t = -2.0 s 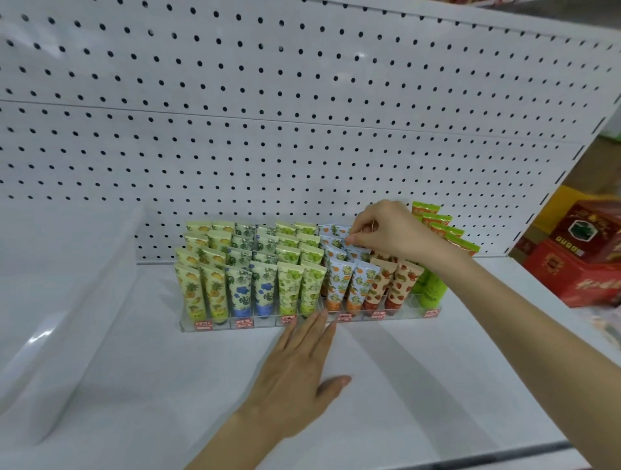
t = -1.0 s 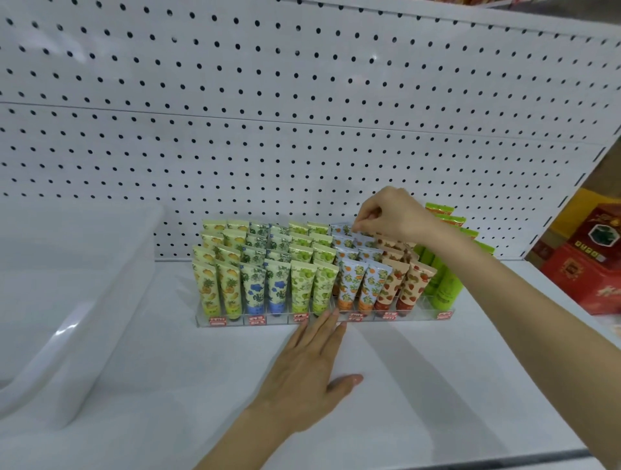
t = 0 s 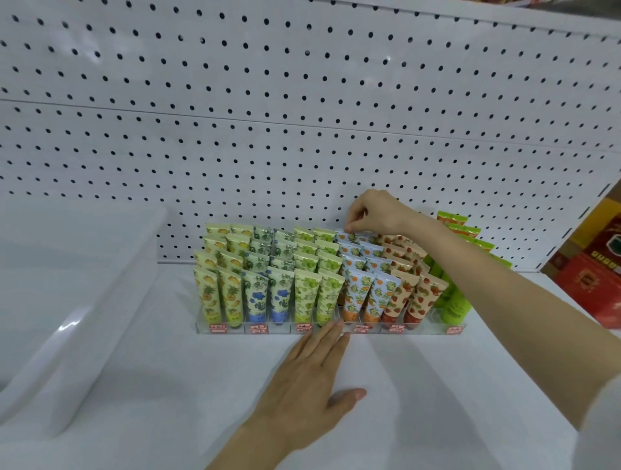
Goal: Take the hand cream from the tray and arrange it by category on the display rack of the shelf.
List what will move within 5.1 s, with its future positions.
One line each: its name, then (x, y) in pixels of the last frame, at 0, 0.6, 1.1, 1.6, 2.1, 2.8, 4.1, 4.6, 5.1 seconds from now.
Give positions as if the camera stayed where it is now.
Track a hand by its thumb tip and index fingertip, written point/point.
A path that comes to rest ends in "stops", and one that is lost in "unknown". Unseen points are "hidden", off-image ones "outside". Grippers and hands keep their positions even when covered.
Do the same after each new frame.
right hand: (345, 228)/(351, 231) (341, 227)/(351, 231) (348, 233)/(352, 236) (350, 233)/(351, 235) (357, 219)/(356, 220) (364, 230)/(369, 234) (387, 245)/(398, 248) (407, 249)/(425, 248) (419, 253)/(424, 255)

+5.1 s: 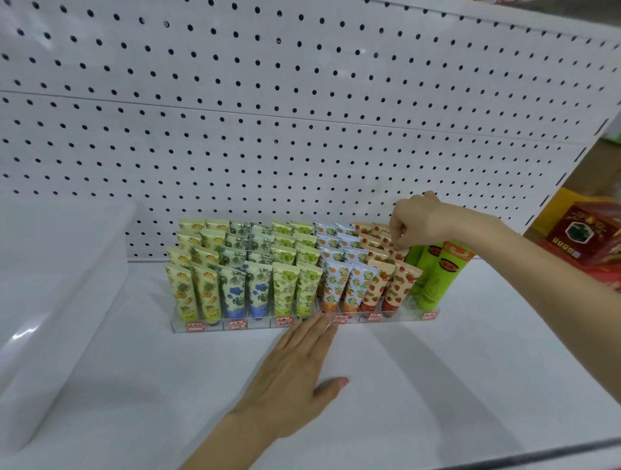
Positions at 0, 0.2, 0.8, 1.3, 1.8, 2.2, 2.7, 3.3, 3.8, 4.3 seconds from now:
right hand: (394, 243)/(399, 244) (396, 243)/(403, 244) (390, 234)/(399, 237) (406, 265)/(417, 266) (401, 256)/(406, 253) (385, 233)/(392, 230) (388, 237)/(395, 234) (384, 215)/(388, 214) (379, 226)/(384, 224) (379, 227)/(384, 227)

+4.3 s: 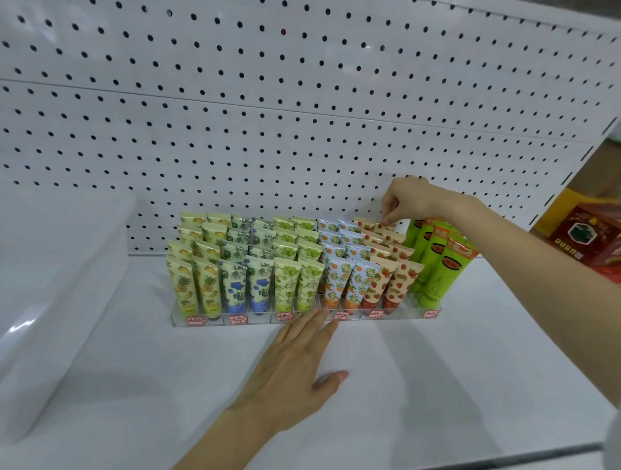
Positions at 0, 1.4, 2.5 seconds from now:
right hand: (381, 224)/(387, 223) (330, 254)/(346, 258) (330, 255)/(345, 257)

